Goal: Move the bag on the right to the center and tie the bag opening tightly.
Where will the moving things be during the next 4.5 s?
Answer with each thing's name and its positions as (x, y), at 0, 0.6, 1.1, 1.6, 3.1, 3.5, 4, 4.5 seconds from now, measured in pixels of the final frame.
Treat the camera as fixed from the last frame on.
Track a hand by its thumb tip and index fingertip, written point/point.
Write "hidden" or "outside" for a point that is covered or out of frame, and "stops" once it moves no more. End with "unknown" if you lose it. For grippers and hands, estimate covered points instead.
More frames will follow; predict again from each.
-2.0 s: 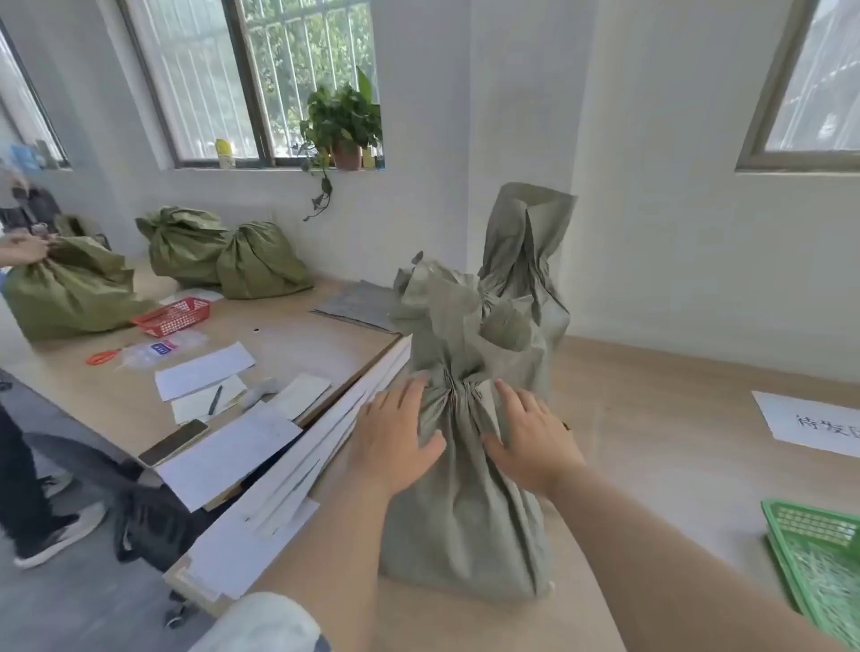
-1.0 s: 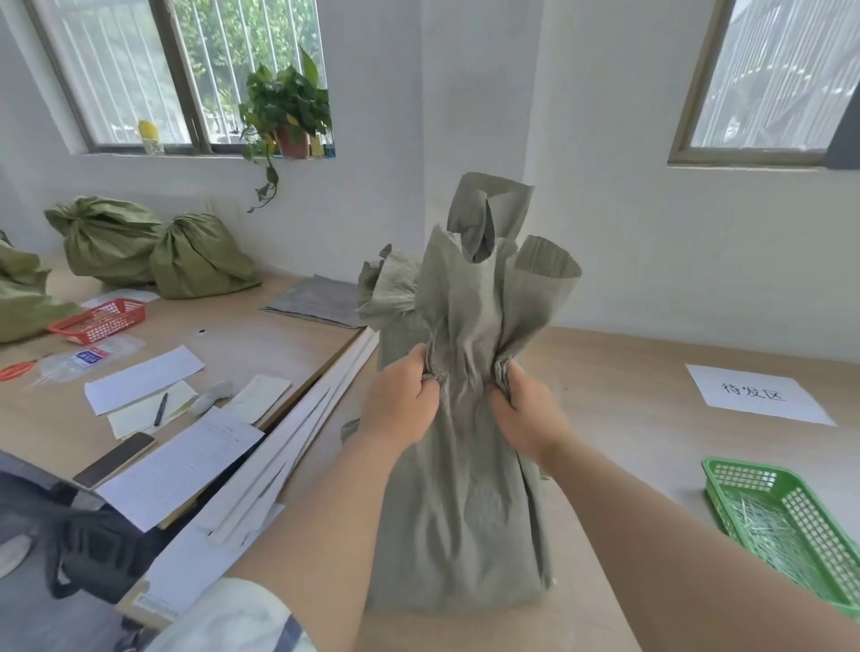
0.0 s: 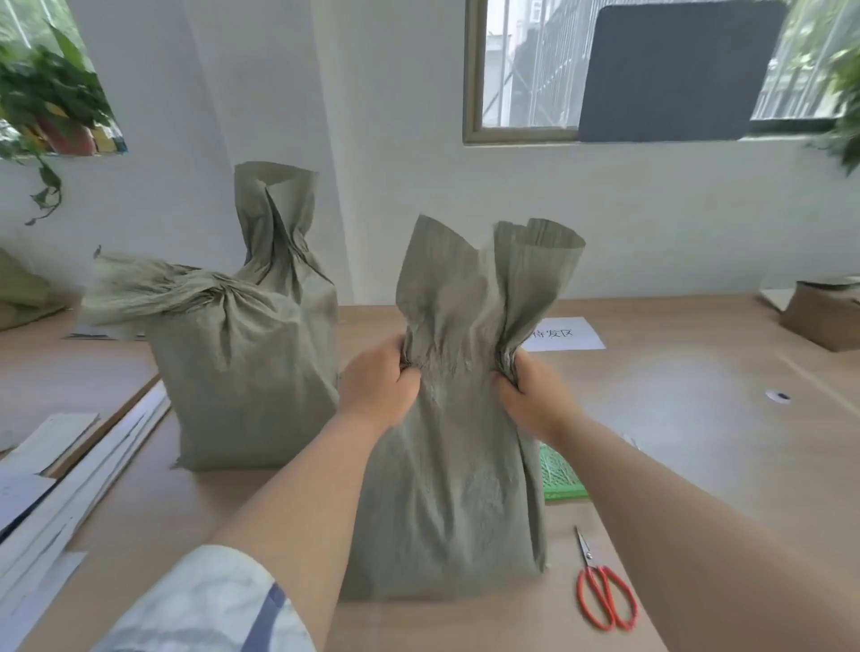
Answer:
gray-green woven sack: (457, 450) (470, 436) (492, 439) (481, 439) (505, 425) (504, 423) (507, 418) (503, 424)
left hand: (406, 367)/(408, 371) (471, 339)/(486, 332) (531, 368)/(514, 342) (488, 379)/(485, 369) (525, 360)/(521, 361) (527, 358)/(522, 352) stops
right hand: (494, 373)/(497, 366) (483, 350)/(479, 341) (478, 334)/(476, 313) (452, 349)/(449, 333) (622, 485)/(625, 462) (627, 503)/(630, 495) (635, 514)/(635, 512) (639, 498)/(639, 502)

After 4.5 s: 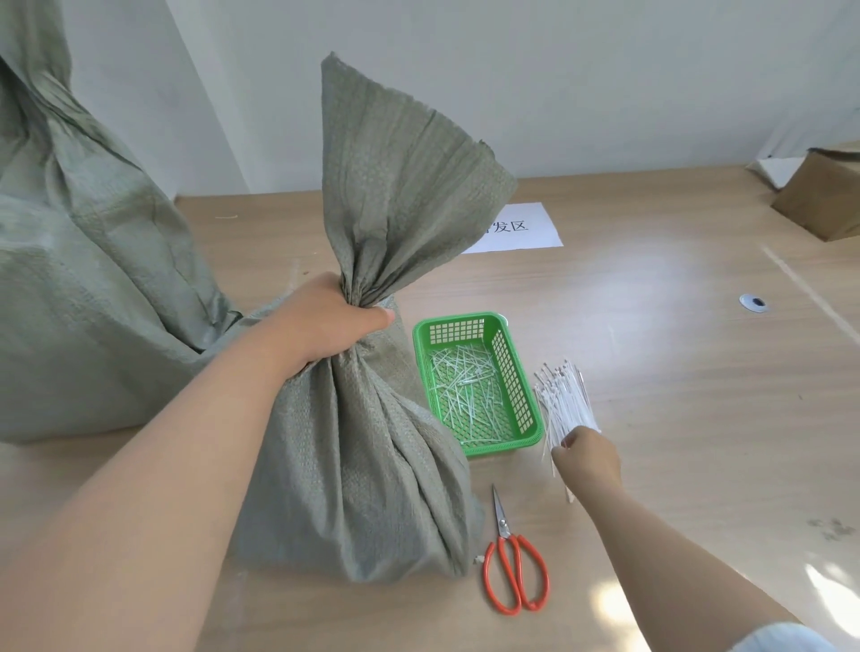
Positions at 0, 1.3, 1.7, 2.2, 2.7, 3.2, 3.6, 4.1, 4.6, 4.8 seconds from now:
gray-green woven sack: (360, 419) (316, 433) (302, 436) (310, 436) (308, 444) (309, 448) (315, 442) (291, 439) (288, 438) (284, 438)
white zip tie: hidden (357, 304) hidden hidden hidden (327, 339) hidden hidden hidden (292, 344)
left hand: (394, 309)/(389, 300) (363, 319)/(356, 295) (362, 309)/(326, 265) (341, 294)/(316, 275) (337, 303)/(323, 320) (347, 304)/(324, 317) (343, 302)/(298, 304) (311, 315)/(319, 310) (306, 335)/(298, 332) (313, 332)/(294, 326)
right hand: (568, 456)/(568, 461) (372, 317)/(348, 313) (356, 311)/(373, 318) (356, 309)/(348, 313) (335, 330)/(324, 318) (348, 340)/(335, 347) (293, 362)/(291, 364) (281, 360)/(281, 362) (285, 362)/(287, 361) (291, 361)/(295, 359)

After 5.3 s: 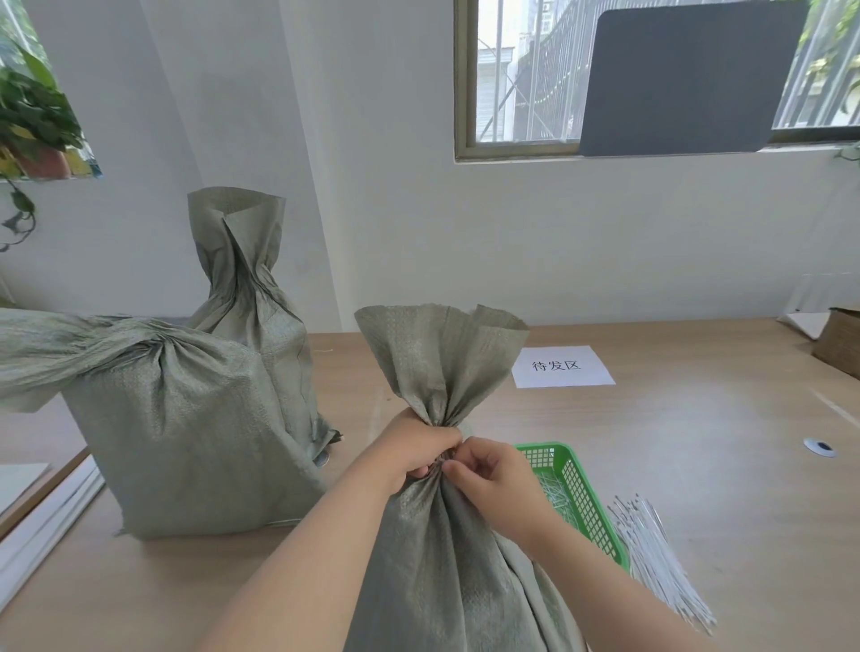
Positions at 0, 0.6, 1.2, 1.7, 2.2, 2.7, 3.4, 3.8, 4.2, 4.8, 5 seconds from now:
gray-green woven sack: (441, 535) (438, 540) (435, 547) (434, 550) stops
white zip tie: (445, 458) hidden hidden (466, 465) (456, 463) (450, 462) (449, 459) (441, 461) stops
left hand: (454, 438)/(450, 437) (471, 455)/(454, 453) (466, 468)/(460, 457) (464, 459)/(462, 448) (459, 447)/(459, 460) (459, 450)/(455, 460) (456, 444)/(448, 464) (459, 447)/(455, 455) stops
right hand: (448, 465)/(468, 481) (453, 461)/(476, 480) (476, 473)/(466, 482) (474, 478)/(462, 463) (470, 465)/(459, 454) (465, 462)/(457, 455) (463, 463)/(460, 458) (463, 454)/(459, 451) (461, 455)/(459, 452) (458, 458)/(453, 455) (464, 454)/(457, 463)

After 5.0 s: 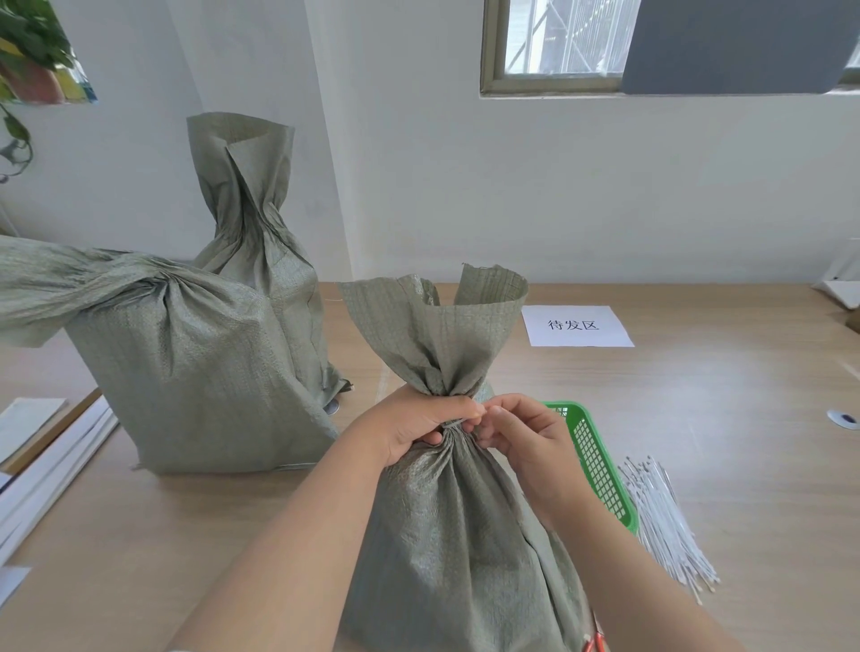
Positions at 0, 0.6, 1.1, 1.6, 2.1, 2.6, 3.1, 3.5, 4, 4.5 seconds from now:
white zip tie: (461, 421) hidden hidden (482, 422) (482, 418) (467, 423) (470, 423) (474, 426) (479, 429) (481, 440)
left hand: (485, 407)/(478, 411) (495, 423)/(494, 411) (487, 422)/(486, 414) (479, 429)/(482, 420) (477, 421)/(478, 413) (472, 435)/(474, 402) (469, 430)/(472, 417) (479, 436)/(481, 407) (480, 432)/(479, 424) (483, 426)/(481, 421)
right hand: (485, 411)/(478, 420) (489, 411)/(487, 430) (500, 419)/(495, 436) (493, 424)/(489, 430) (509, 416)/(509, 428) (471, 425)/(489, 433) (471, 430)/(510, 449) (477, 431)/(496, 444) (482, 434)/(519, 452) (492, 439)/(526, 453)

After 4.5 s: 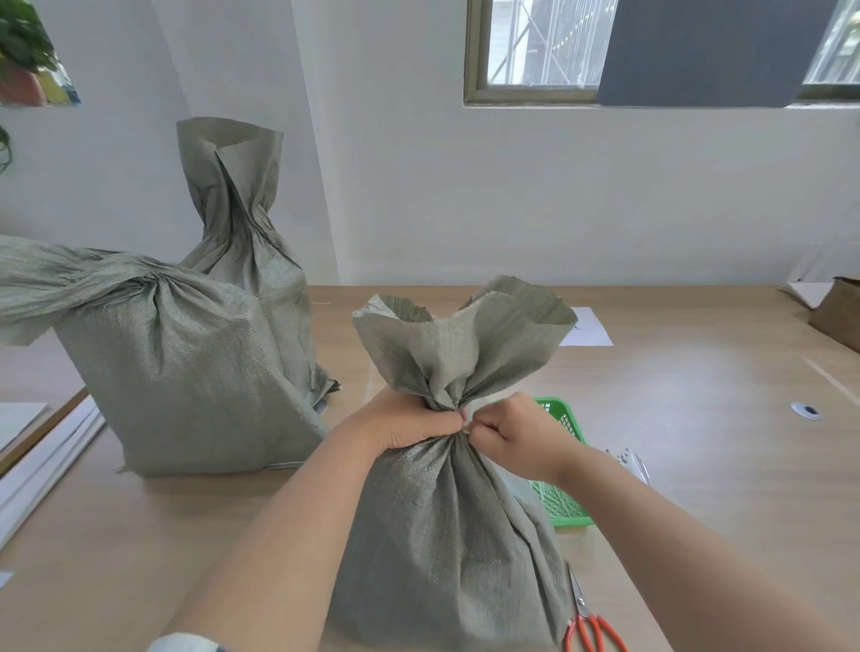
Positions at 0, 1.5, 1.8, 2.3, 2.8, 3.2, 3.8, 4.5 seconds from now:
gray-green woven sack: (441, 500) (448, 481) (447, 485) (443, 479) stops
white zip tie: (465, 426) (473, 398) (470, 398) (467, 391) (466, 390) (465, 391) (467, 392) (456, 394)
red-handled scissors: (585, 620) (588, 625) (607, 607) (588, 470) (510, 458) (485, 443) (479, 446) (519, 459)
left hand: (466, 413)/(465, 409) (463, 395)/(460, 389) (460, 395)/(458, 388) (464, 386)/(460, 380) (458, 393)/(460, 379) stops
right hand: (475, 425)/(507, 438) (575, 622)/(600, 637) (598, 609)/(606, 636) (563, 473)/(581, 487) (480, 454)/(499, 473) (460, 436)/(485, 459) (460, 442)/(483, 461) (493, 455)/(508, 482)

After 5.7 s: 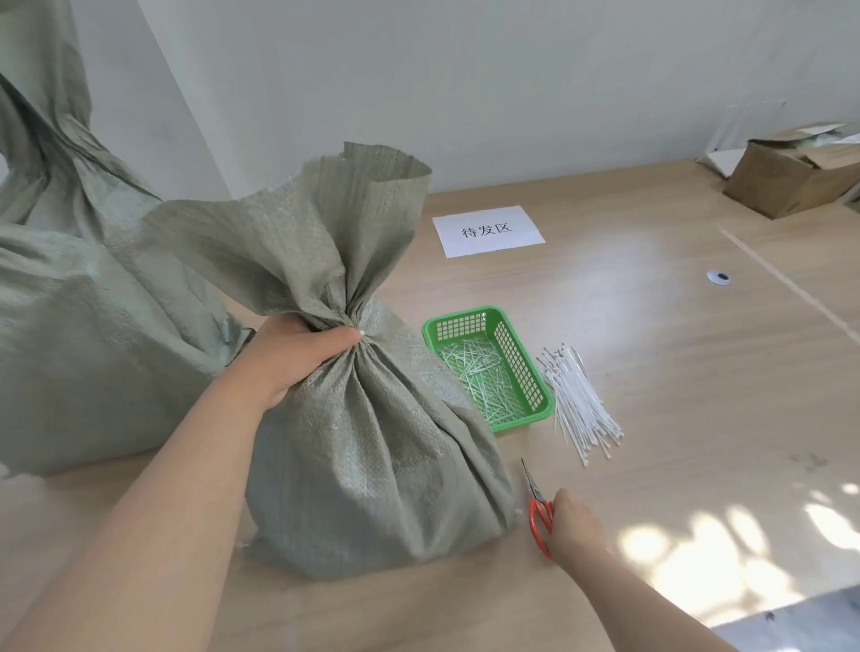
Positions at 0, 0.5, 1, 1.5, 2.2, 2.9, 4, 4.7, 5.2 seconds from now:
gray-green woven sack: (370, 428) (370, 425) (352, 431) (359, 427) (358, 435) (310, 413) (317, 109) (319, 145) (326, 174)
white zip tie: (361, 333) (360, 335) (341, 337) (361, 334) (365, 335) (325, 289) outside (317, 79) (322, 115)
left hand: (367, 333)/(357, 318) (365, 336)/(354, 320) (339, 334)/(327, 335) (298, 357)/(251, 314) (313, 524)/(299, 472) (249, 517)/(247, 443) (282, 176)/(265, 154) (304, 190)/(287, 174) (312, 216)/(301, 208)
right hand: (535, 510)/(556, 518) (535, 520)/(543, 512) (467, 404)/(470, 379) (416, 410)/(416, 364) (414, 512)/(423, 401) (367, 493)/(377, 408) (365, 166)/(364, 120) (352, 185)/(352, 154) (352, 204)/(354, 175)

